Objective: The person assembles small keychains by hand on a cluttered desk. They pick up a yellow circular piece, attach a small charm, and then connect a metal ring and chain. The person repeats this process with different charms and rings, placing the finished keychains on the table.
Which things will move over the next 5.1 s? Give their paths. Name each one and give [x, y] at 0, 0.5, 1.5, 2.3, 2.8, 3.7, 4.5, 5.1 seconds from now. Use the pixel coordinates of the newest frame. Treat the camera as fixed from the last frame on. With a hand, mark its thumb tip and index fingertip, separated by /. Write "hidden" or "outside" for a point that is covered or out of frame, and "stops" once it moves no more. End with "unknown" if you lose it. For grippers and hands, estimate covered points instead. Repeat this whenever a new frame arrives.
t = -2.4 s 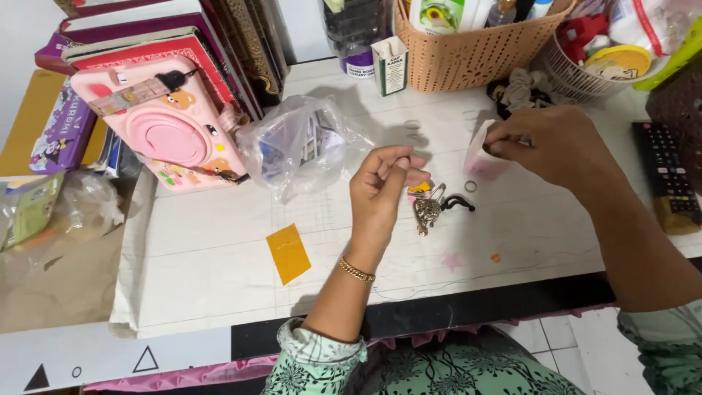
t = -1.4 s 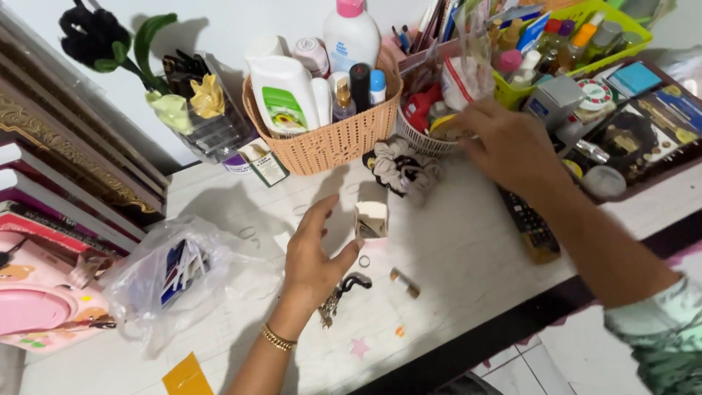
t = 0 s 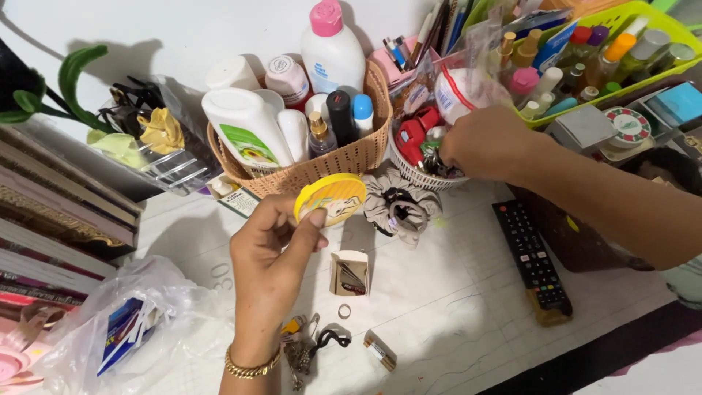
round yellow cartoon disc: [330, 199] [325, 199] [320, 194] [320, 193] [315, 193] [281, 195] [297, 192] [311, 192]
clear bag of cotton pads with red stripe: [466, 90] [458, 82] [458, 58] [460, 97] [460, 97] [460, 97] [460, 97] [465, 101]
left hand: [319, 216]/[316, 211] [313, 217]/[310, 214] [309, 215]/[306, 210] [312, 215]/[310, 210] [307, 213]/[304, 211] [285, 199]/[288, 197] [292, 200]/[295, 192] [299, 206]/[303, 195]
right hand: [481, 148]/[479, 161] [462, 153]/[472, 137] [450, 133]/[470, 120] [447, 167]/[443, 173] [454, 170]/[454, 161] [358, 262]/[350, 252] [338, 276]/[355, 273] [461, 148]/[463, 128]

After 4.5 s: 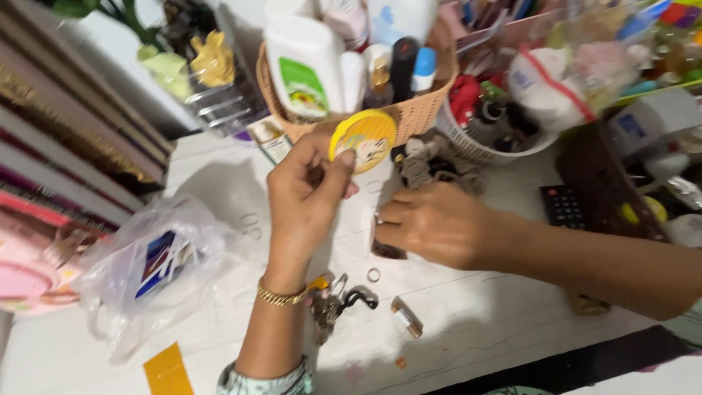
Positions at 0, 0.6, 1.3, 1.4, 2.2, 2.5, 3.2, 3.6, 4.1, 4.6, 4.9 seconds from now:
round yellow cartoon disc: [363, 140] [365, 150] [370, 155] [373, 156] [370, 162] [369, 170] [364, 170] [363, 168] [377, 152] [402, 167] [389, 168]
purple cartoon hair clip: hidden hidden hidden hidden hidden hidden [499, 117] [496, 137] [488, 124] [420, 162] [409, 162]
clear bag of cotton pads with red stripe: [548, 86] [540, 71] [528, 50] stops
left hand: [345, 154]/[348, 146] [350, 161]/[353, 151] [355, 168]/[357, 159] [360, 171]/[359, 159] [359, 174]/[357, 166] [359, 180]/[355, 171] [353, 179]/[351, 172] [351, 178]/[349, 170] [361, 166]/[365, 135] [398, 183]/[400, 171] [387, 180]/[389, 176]
right hand: [379, 239]/[396, 239] [524, 123]/[528, 101] [542, 100]/[537, 98] [541, 126]/[533, 120] [532, 126]/[545, 129] [517, 127]/[539, 121] [514, 113]/[524, 117] [520, 123]/[521, 127] [511, 118]/[491, 123] [469, 133]/[470, 149] [558, 126]/[557, 135]

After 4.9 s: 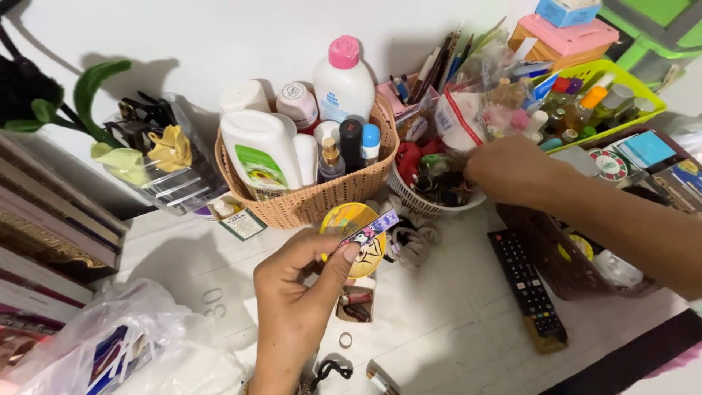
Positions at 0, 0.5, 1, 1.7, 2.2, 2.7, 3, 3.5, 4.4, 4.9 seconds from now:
round yellow cartoon disc: [352, 239] [344, 237] [340, 236] [328, 231] [316, 231] [319, 230] [342, 238] [345, 226] [341, 230] [339, 234]
purple cartoon hair clip: [370, 230] [361, 220] [357, 220] [344, 214] [335, 212] [341, 215] [359, 223] stops
purple cartoon hair clip: hidden hidden hidden hidden [396, 252] hidden hidden hidden [368, 252] [369, 253]
left hand: [351, 251]/[353, 247] [345, 242]/[341, 243] [341, 239]/[339, 242] [330, 232]/[326, 234] [317, 231]/[323, 232] [321, 229]/[327, 226] [346, 248]/[350, 239] [358, 253]/[363, 241] [356, 254]/[357, 242] [364, 261]/[360, 245]
right hand: [497, 177]/[498, 185] [470, 175]/[479, 176] [473, 169]/[480, 172] [499, 161]/[499, 166] [413, 243]/[398, 239] [377, 235]/[376, 231] [381, 205]/[367, 199] [374, 218]/[356, 192] [379, 226]/[353, 191] [376, 230]/[352, 190]

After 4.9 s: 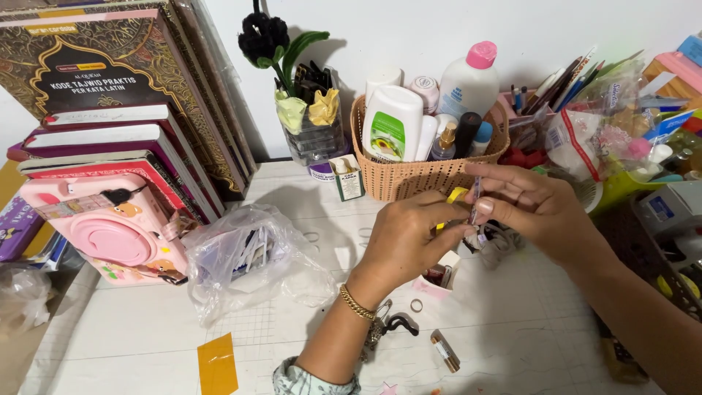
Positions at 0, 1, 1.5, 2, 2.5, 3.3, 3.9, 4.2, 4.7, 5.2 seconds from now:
round yellow cartoon disc: [453, 201] [454, 210] [454, 206] [468, 225] [467, 229] [469, 223] [444, 178] [449, 179] [442, 175] [451, 174]
purple cartoon hair clip: [476, 197] [476, 199] [476, 197] [462, 194] [457, 194] [453, 196] [476, 203] [483, 208] [473, 207] [475, 213]
purple cartoon hair clip: [474, 224] [470, 225] [469, 223] [469, 221] [466, 223] hidden hidden [499, 233] stops
left hand: [471, 228]/[469, 214] [466, 221]/[470, 211] [471, 224]/[473, 206] [463, 214]/[465, 207] [465, 216]/[465, 211] [454, 216]/[464, 214] [449, 200]/[451, 194] [453, 198]/[456, 197] [445, 188]/[449, 190] [458, 196]/[461, 179]
right hand: [484, 207]/[469, 168] [479, 220]/[479, 173] [475, 221]/[481, 179] [475, 241]/[471, 183] [475, 234]/[466, 190] [488, 220]/[473, 206] [478, 227]/[484, 192] [492, 211]/[483, 191] [504, 218]/[491, 206] [506, 229]/[494, 214]

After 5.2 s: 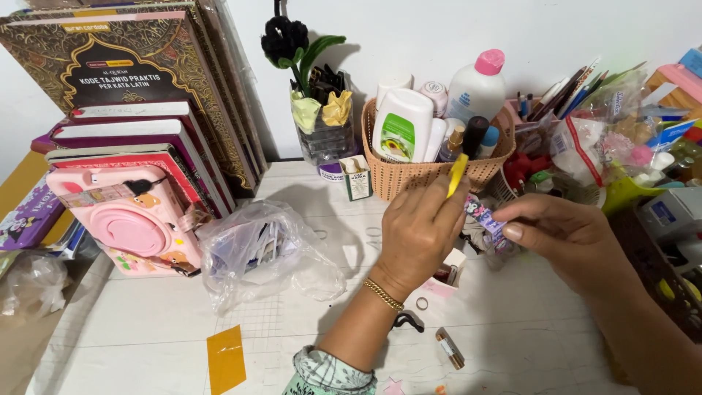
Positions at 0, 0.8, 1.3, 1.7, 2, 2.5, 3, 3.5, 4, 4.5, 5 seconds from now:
small pink cardboard box: [445, 273] [445, 273] [445, 273] [445, 273] [445, 273] [443, 266] [453, 266] [376, 207] [328, 178] [336, 179] [334, 181]
round yellow cartoon disc: [457, 176] [443, 169] [410, 155] [438, 191] [456, 215] [557, 176] [558, 200] [555, 193] [540, 195] hidden hidden
purple cartoon hair clip: [480, 214] [480, 217] [460, 263] [448, 263] [448, 263] [452, 264] [456, 265] hidden hidden hidden hidden
purple cartoon hair clip: [499, 238] [505, 239] [490, 279] hidden hidden hidden hidden hidden hidden hidden hidden
left hand: [464, 197]/[467, 181] [450, 187]/[454, 170] [415, 178]/[424, 154] [429, 197]/[449, 162] [440, 214]/[458, 191] [463, 270]/[465, 199] [450, 288]/[445, 257] [388, 216]/[371, 213] [340, 184]/[318, 183] [346, 186]/[321, 166] [375, 177]/[343, 150]
right hand: [510, 231]/[499, 216] [516, 229]/[504, 214] [474, 264]/[462, 255] [476, 254]/[468, 240] [498, 218]/[482, 192] [583, 175]/[585, 158] [578, 192]/[572, 166] [556, 196]/[546, 175] [542, 199]/[538, 184] [544, 202]/[536, 186] [459, 280]/[445, 266]

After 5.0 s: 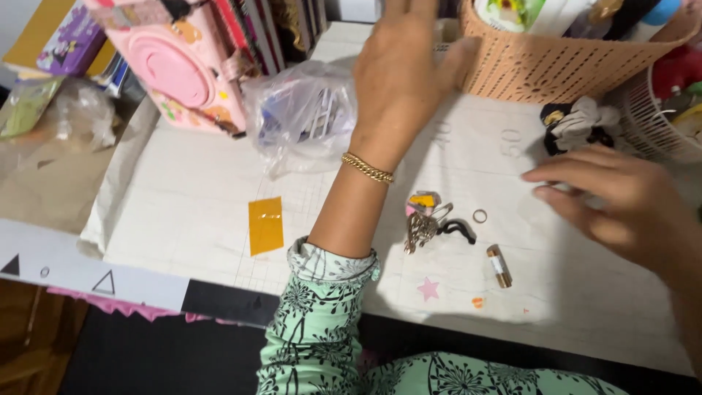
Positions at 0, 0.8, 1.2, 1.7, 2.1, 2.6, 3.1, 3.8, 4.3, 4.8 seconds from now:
small yellow clip: [422, 200] [464, 184] [478, 157] [487, 145] [477, 153] [478, 156] [475, 160] [469, 169] [467, 172] [476, 167]
thin metal pin: hidden hidden [458, 170] [453, 162] [445, 155] [442, 153] [446, 156] stops
left hand: [473, 44]/outside [438, 167]/[452, 159] [454, 179]/[463, 167] [456, 170]/[448, 167] [455, 162]/[448, 165] [456, 159]/[452, 163] [447, 166]/[451, 157] [441, 170]/[452, 165] stops
right hand: [543, 197]/[529, 178] [467, 204]/[456, 180] [481, 173]/[472, 153] [493, 158]/[481, 139] [485, 166]/[469, 135] [479, 171]/[467, 158] [475, 177]/[465, 159] [470, 179]/[467, 158] [471, 177]/[468, 160] [474, 174]/[473, 159]

